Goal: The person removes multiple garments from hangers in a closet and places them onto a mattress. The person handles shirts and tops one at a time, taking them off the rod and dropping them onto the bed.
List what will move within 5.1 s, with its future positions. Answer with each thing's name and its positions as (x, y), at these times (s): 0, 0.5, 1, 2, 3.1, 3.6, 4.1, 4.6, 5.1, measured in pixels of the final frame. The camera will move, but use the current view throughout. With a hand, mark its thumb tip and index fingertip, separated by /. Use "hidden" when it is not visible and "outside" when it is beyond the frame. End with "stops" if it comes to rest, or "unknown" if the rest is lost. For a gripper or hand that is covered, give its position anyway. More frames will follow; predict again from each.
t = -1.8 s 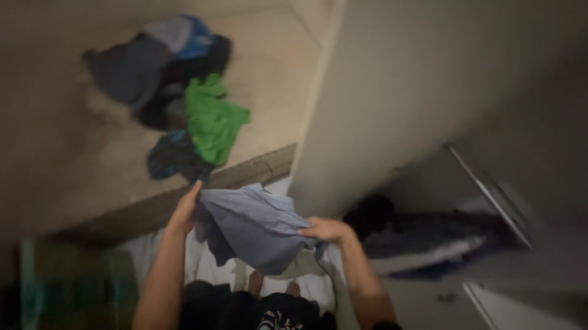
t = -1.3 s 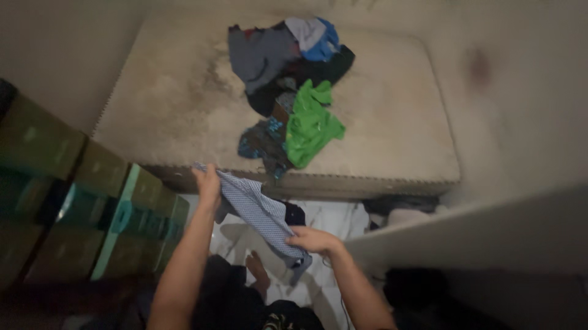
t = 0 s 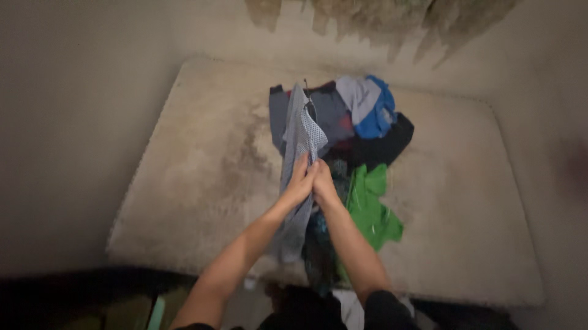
light blue striped shirt on hanger: (300, 142) (320, 65) (318, 128) stops
left hand: (315, 164)/(307, 152) (302, 117)/(300, 114) (298, 156)/(299, 153) (346, 295)/(356, 281) outside outside outside outside outside
right hand: (309, 165)/(306, 158) (320, 86)/(328, 77) (308, 150)/(303, 155) outside/(398, 326) outside outside outside outside outside

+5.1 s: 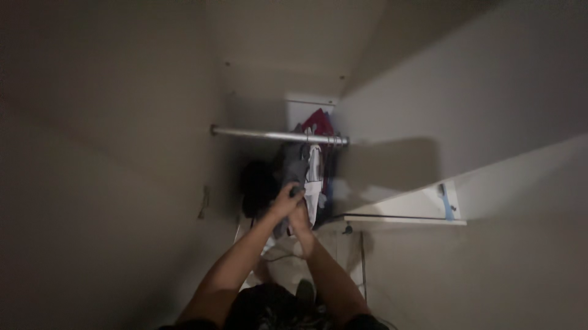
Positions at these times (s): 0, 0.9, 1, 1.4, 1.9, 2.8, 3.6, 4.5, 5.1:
dark gray shirt on hanger: (293, 170) (269, 233) (263, 251) outside outside outside outside stops
left hand: (304, 191)/(298, 183) (249, 269)/(251, 251) (231, 296)/(232, 274) outside outside outside outside outside (254, 296)/(261, 278)
right hand: (287, 197)/(289, 189) (298, 195)/(300, 189) (277, 212)/(278, 206) outside/(189, 328) outside outside outside outside (301, 287)/(294, 273)

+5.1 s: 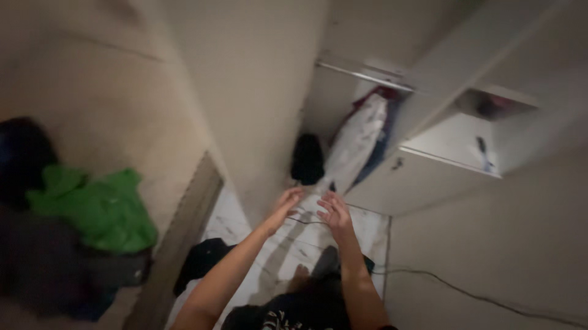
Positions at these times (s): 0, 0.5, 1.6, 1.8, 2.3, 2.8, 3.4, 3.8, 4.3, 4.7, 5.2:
white shirt on hanger: (356, 139) (356, 139) (364, 116) (363, 113) (354, 126) (355, 183) (243, 276) (137, 308) outside outside outside
left hand: (296, 196)/(300, 189) (356, 155)/(354, 151) (375, 127)/(377, 114) (373, 126)/(376, 114) (361, 126)/(359, 120) (324, 177)/(320, 168) (192, 301)/(195, 292) (60, 322)/(30, 318) outside outside outside
right hand: (335, 200)/(329, 193) (384, 164)/(379, 157) (356, 131)/(356, 123) (361, 127)/(361, 117) (360, 146)/(357, 141) (393, 186)/(390, 184) (266, 248)/(266, 247) (155, 275)/(162, 280) outside outside outside

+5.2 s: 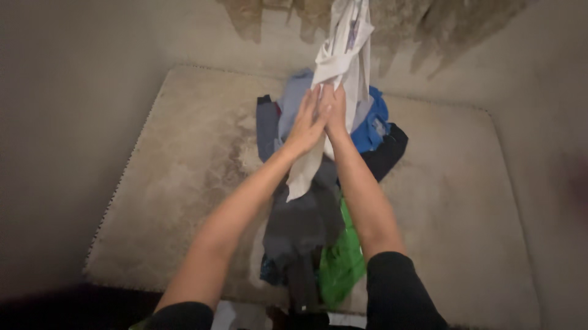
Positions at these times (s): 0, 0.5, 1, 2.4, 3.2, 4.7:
white shirt on hanger: (340, 69) (308, 81) (318, 138) stops
left hand: (329, 110)/(316, 86) (299, 122)/(295, 110) (293, 191)/(299, 185) outside outside outside
right hand: (329, 83)/(324, 76) (304, 87)/(312, 88) (325, 201)/(316, 197) outside outside outside

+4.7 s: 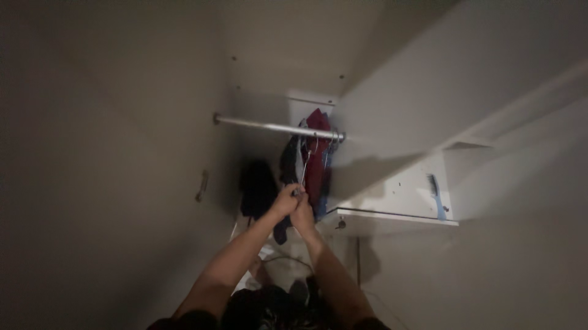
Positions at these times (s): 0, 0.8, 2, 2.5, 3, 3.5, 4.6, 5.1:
black speckled garment with gray band on hanger: (292, 170) (315, 266) (69, 324) outside outside outside stops
left hand: (301, 196)/(303, 190) (242, 276)/(248, 266) outside outside outside outside outside outside
right hand: (292, 200)/(299, 192) (338, 289)/(330, 267) outside outside outside outside outside outside

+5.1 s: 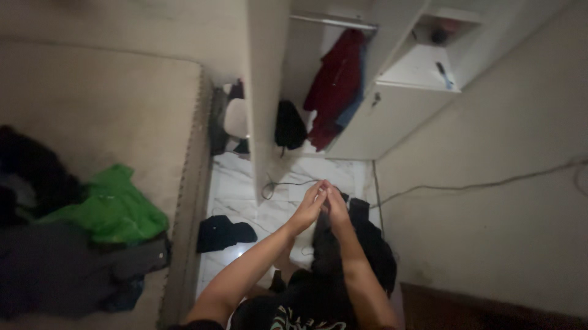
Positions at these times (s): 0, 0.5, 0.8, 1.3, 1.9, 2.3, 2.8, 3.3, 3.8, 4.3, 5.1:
dark red shirt on hanger: (336, 87) (336, 87) (336, 87) (336, 87) (336, 75) (333, 77) (327, 91) (345, 121) (315, 168) (221, 226) (56, 277)
left hand: (322, 194)/(321, 183) (342, 160)/(343, 155) (349, 113)/(355, 116) (357, 72)/(356, 75) (352, 66)/(353, 71) (353, 72)/(353, 65) (348, 70)/(347, 69) (322, 75)/(312, 58) (296, 185)/(295, 178) (146, 251)/(157, 240) outside
right hand: (330, 189)/(324, 181) (350, 159)/(342, 155) (357, 113)/(347, 112) (364, 74)/(361, 76) (351, 72)/(363, 63) (345, 79)/(341, 77) (346, 75)/(343, 72) (392, 97)/(388, 99) (353, 130)/(346, 133) (236, 169)/(237, 178) (25, 209)/(19, 231)

